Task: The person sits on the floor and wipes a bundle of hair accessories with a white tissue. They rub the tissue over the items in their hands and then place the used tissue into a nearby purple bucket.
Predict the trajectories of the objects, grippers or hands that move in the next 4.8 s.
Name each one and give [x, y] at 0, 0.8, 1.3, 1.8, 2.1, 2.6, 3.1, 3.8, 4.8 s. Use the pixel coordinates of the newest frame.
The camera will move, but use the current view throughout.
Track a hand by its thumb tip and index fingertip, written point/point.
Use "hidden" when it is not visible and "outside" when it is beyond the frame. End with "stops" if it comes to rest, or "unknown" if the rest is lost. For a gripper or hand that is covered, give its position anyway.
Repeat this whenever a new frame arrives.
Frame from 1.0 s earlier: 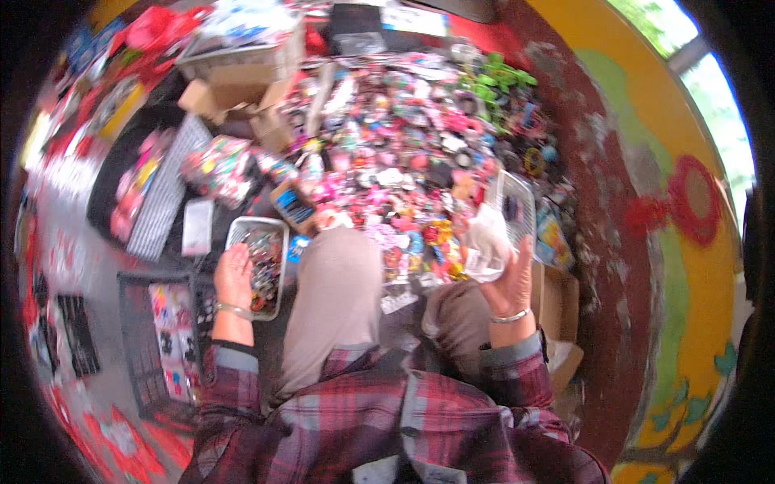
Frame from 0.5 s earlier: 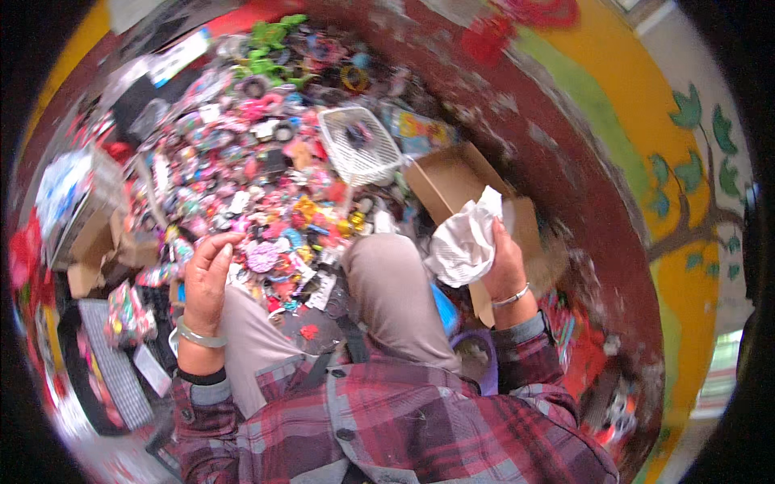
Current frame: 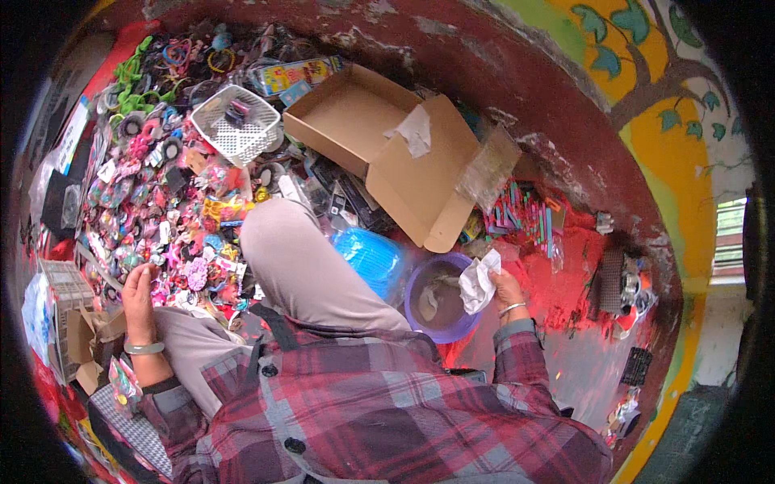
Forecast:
white tissue: [478, 282] [438, 304] [440, 298] [453, 288] [445, 288] [461, 294] hidden hidden hidden
left hand: [144, 269]/[153, 267] [178, 275]/[183, 273] [189, 274]/[193, 273] [193, 272]/[197, 270] [194, 273]/[199, 272] [202, 277]/[207, 275] [205, 281]/[208, 278] [212, 282]/[215, 278] [224, 286]/[228, 281]
right hand: [490, 270]/[484, 265] [431, 315]/[434, 305] [436, 315]/[441, 309] [465, 285]/[461, 281] [456, 287]/[453, 280] [468, 284]/[465, 282] [473, 275]/[461, 281] [384, 219]/[375, 231] [408, 224]/[399, 235]

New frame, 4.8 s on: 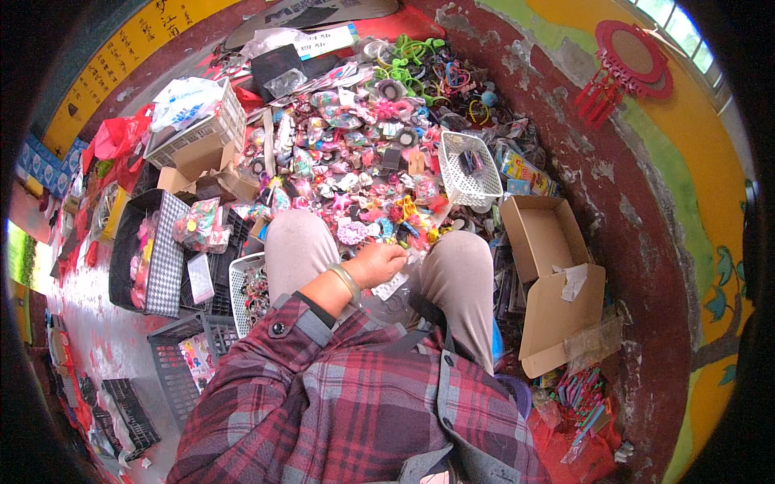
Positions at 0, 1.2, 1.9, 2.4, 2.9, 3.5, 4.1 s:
white tissue: hidden hidden [545, 273] [333, 219] [333, 207] [354, 251] [378, 216]
left hand: [405, 261]/[404, 261] [406, 260]/[405, 260] [418, 253]/[425, 248] [330, 219]/[333, 212] [303, 215]/[304, 216] [343, 234]/[342, 236] [347, 189]/[356, 181]
right hand: [519, 339]/[506, 342] [526, 360]/[514, 365] [554, 258]/[545, 241] [340, 210]/[337, 211] [365, 213]/[363, 213] [366, 251]/[363, 243] [398, 231]/[385, 225]

